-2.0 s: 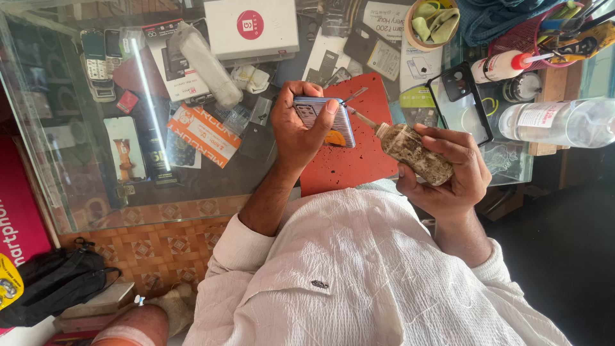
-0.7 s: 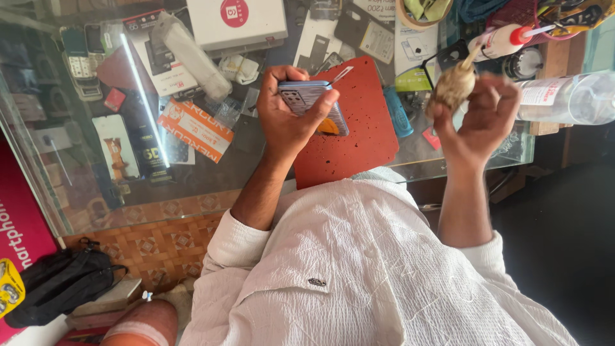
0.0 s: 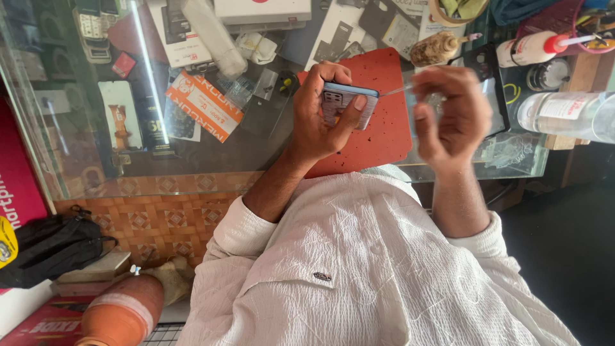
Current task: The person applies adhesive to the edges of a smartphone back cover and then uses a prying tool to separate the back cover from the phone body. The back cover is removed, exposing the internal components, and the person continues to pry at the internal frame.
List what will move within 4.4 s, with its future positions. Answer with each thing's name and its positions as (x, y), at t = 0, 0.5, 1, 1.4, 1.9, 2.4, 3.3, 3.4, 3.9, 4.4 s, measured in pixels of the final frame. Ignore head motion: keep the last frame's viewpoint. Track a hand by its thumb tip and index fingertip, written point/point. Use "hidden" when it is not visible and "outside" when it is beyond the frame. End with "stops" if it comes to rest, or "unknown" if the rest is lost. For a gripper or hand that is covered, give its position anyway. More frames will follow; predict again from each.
thin small prying blade: (394, 91) (392, 103) (390, 103) (374, 97) (370, 94) (365, 92) (361, 92) stops
left hand: (363, 98)/(346, 84) (374, 104)/(355, 88) (380, 100)/(358, 81) (350, 105)/(365, 89) (342, 96)/(358, 77) (358, 99)/(357, 71) (364, 99)/(360, 76) (361, 100)/(361, 77) (360, 98)/(359, 78) (352, 98)/(354, 77)
right hand: (418, 99)/(426, 76) (397, 98)/(398, 96) (394, 95)/(393, 101) (382, 93)/(381, 95) (369, 78)/(371, 84) (373, 84)/(378, 84) (370, 87)/(377, 89) (370, 89)/(376, 90) (366, 88)/(370, 90) (370, 90)/(377, 92)

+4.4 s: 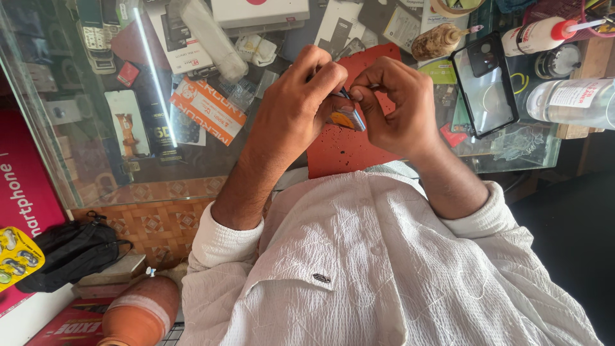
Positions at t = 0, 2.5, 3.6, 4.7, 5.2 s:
light blue smartphone with photo-printed back: (346, 109) (258, 58) (147, 74) hidden hidden
red work mat: (358, 114) (314, 104) (296, 105) (312, 97) (312, 97)
left hand: (340, 98)/(338, 78) (179, 40)/(157, 27) (52, 82)/(53, 102) (45, 54)/(26, 74) (71, 42)/(46, 49)
right hand: (359, 88)/(365, 91) (337, 137)/(355, 111) (352, 146)/(344, 133) (210, 138)/(215, 116) (237, 98)/(239, 100)

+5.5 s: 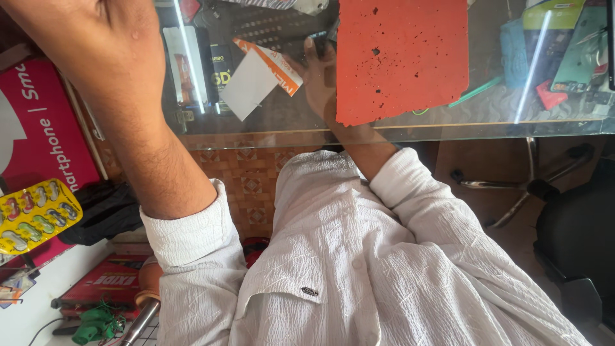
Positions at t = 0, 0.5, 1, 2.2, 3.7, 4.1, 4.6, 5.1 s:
light blue smartphone with photo-printed back: hidden (299, 35) (365, 43) (395, 111) (405, 116) stops
black patterned plastic sheet: (283, 27) (406, 160) (557, 95) outside (490, 8) (497, 15) (483, 18) (508, 18)
right hand: (309, 40)/(303, 38) (429, 149)/(424, 147) (522, 128)/(539, 108) (470, 35)/(479, 23) (420, 83)/(429, 66) (419, 88)/(425, 72) (419, 89)/(425, 75) (423, 99)/(428, 85)

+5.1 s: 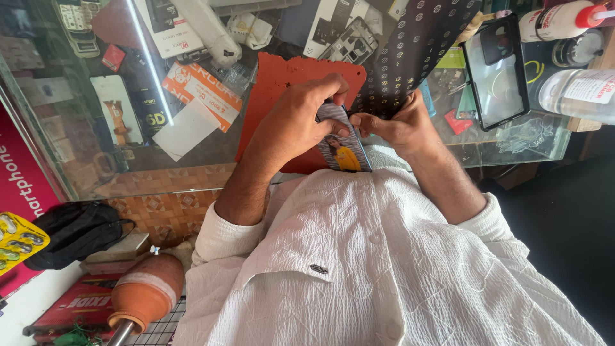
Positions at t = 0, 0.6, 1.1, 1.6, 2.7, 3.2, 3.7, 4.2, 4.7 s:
light blue smartphone with photo-printed back: (343, 138) (332, 124) (321, 118) (322, 119) (317, 116) (312, 117) (314, 116) (313, 116) (305, 111)
black patterned plastic sheet: (415, 53) (412, 49) (390, 100) (423, 62) (403, 92) (382, 127) (396, 148) (382, 123) (372, 122)
left hand: (348, 132)/(335, 100) (335, 117)/(316, 89) (313, 108)/(314, 92) (311, 111)/(315, 92) (312, 109)/(312, 93) (309, 113)/(309, 100) (309, 114)/(312, 103) (311, 115)/(313, 101) (312, 112)/(294, 93)
right hand: (357, 121)/(360, 109) (353, 120)/(357, 105) (337, 107)/(340, 100) (335, 109)/(333, 97) (324, 115)/(327, 104) (318, 118)/(325, 109) (324, 125)/(325, 107) (320, 119)/(328, 111) (323, 118)/(332, 113)

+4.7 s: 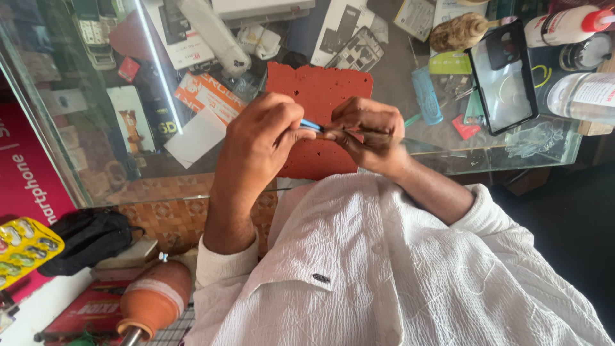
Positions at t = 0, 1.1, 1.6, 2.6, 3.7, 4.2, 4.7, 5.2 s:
light blue smartphone with photo-printed back: (307, 127) (297, 116) (291, 117) (293, 112) (291, 109) (289, 117) (290, 120) (292, 125)
small crusty brown squeeze bottle with nozzle: (458, 33) (455, 32) (383, 134) (381, 144) (396, 162) (404, 79) (382, 71) (382, 71)
black patterned plastic sheet: (375, 136) (326, 51) (309, 50) (318, 48) (318, 43) (316, 32) (327, 32) (385, 80)
left hand: (314, 128)/(296, 110) (285, 84)/(264, 89) (284, 81)/(260, 84) (287, 77)/(263, 79) (282, 70)/(259, 73) (283, 84)/(260, 85) (285, 88)/(262, 87) (300, 125)/(266, 97)
right hand: (326, 132)/(335, 127) (442, 54)/(492, 23) (376, 141)/(391, 111) (371, 146)/(384, 120) (393, 162)/(401, 139) (404, 91)/(437, 60) (391, 110)/(410, 80) (329, 124)/(329, 108)

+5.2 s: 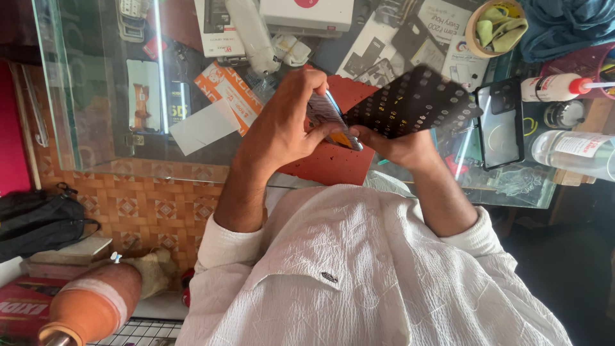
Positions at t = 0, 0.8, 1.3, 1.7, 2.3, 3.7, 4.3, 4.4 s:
light blue smartphone with photo-printed back: (333, 122) (341, 132) (341, 135) (349, 137) (346, 135) (333, 129) stops
black patterned plastic sheet: (415, 102) (424, 114) (402, 136) (404, 136) (420, 103) (405, 115) (392, 128) (390, 130)
left hand: (338, 125)/(320, 91) (331, 120)/(332, 100) (335, 122)/(344, 107) (343, 118)/(348, 104) (338, 116)/(345, 101) (342, 105)/(326, 98) stops
right hand: (355, 132)/(359, 118) (349, 126)/(355, 124) (346, 127)/(355, 116) (352, 124)/(359, 118) (357, 125)/(359, 115) (353, 134)/(357, 130) stops

